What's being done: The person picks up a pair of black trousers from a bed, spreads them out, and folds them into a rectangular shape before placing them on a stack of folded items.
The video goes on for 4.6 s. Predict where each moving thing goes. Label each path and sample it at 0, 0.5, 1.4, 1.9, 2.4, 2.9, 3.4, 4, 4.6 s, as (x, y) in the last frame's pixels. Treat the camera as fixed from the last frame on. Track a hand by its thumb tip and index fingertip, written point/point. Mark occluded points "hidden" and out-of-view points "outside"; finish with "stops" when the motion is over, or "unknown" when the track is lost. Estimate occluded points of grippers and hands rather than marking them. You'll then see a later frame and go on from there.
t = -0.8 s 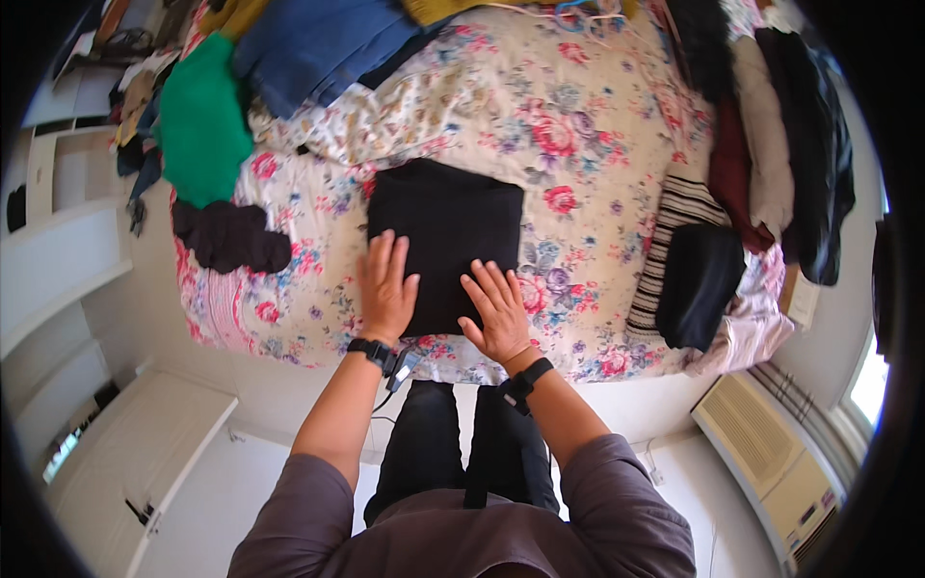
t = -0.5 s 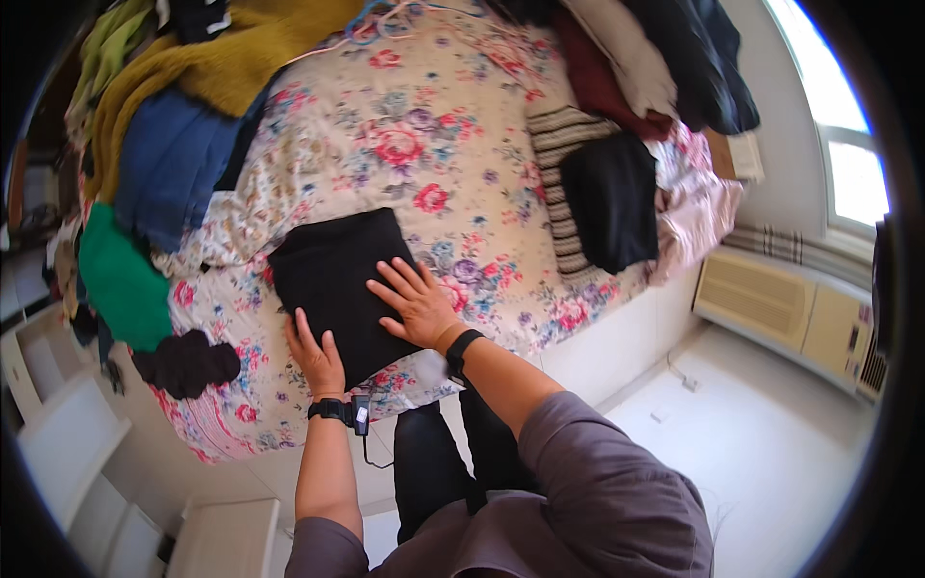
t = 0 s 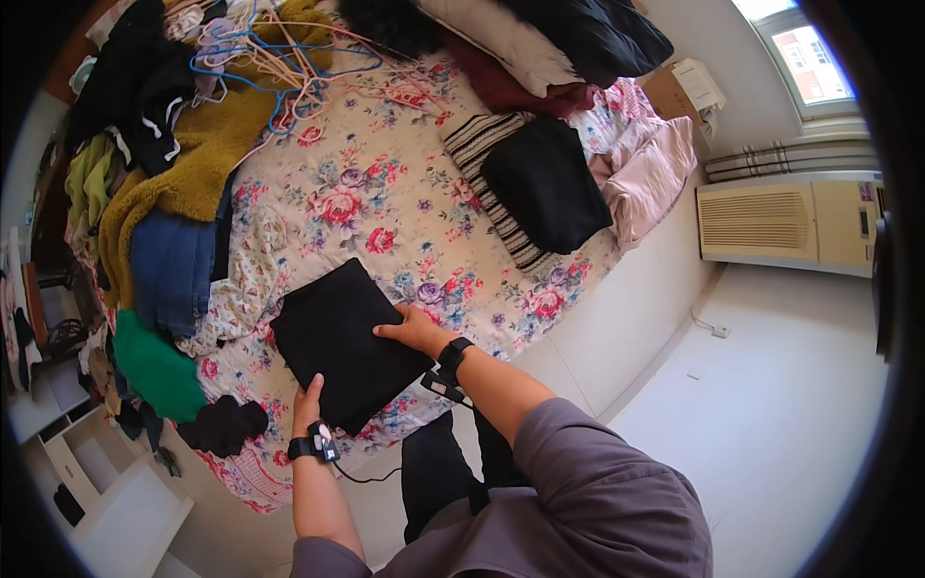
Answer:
folded black trousers: (347, 344) (428, 273) (561, 165) (613, 171) (544, 183) (545, 218) (614, 156) (589, 167) (594, 150)
pale pink garment: (647, 176) (647, 176) (647, 176) (647, 176) (625, 182) (636, 171) (665, 141) stops
left hand: (320, 376)/(317, 368) (395, 310)/(382, 294) (549, 210)/(516, 189) (595, 183)/(564, 161) (541, 209)/(485, 184) (560, 242)/(507, 216) (643, 162)/(600, 147) (610, 180)/(580, 174) (671, 147)/(674, 127)
right hand: (376, 333)/(388, 316) (468, 272)/(475, 253) (608, 184)/(611, 156) (660, 201)/(637, 201) (626, 235)/(601, 247) (625, 220)/(610, 218) (699, 153)/(687, 142) unknown

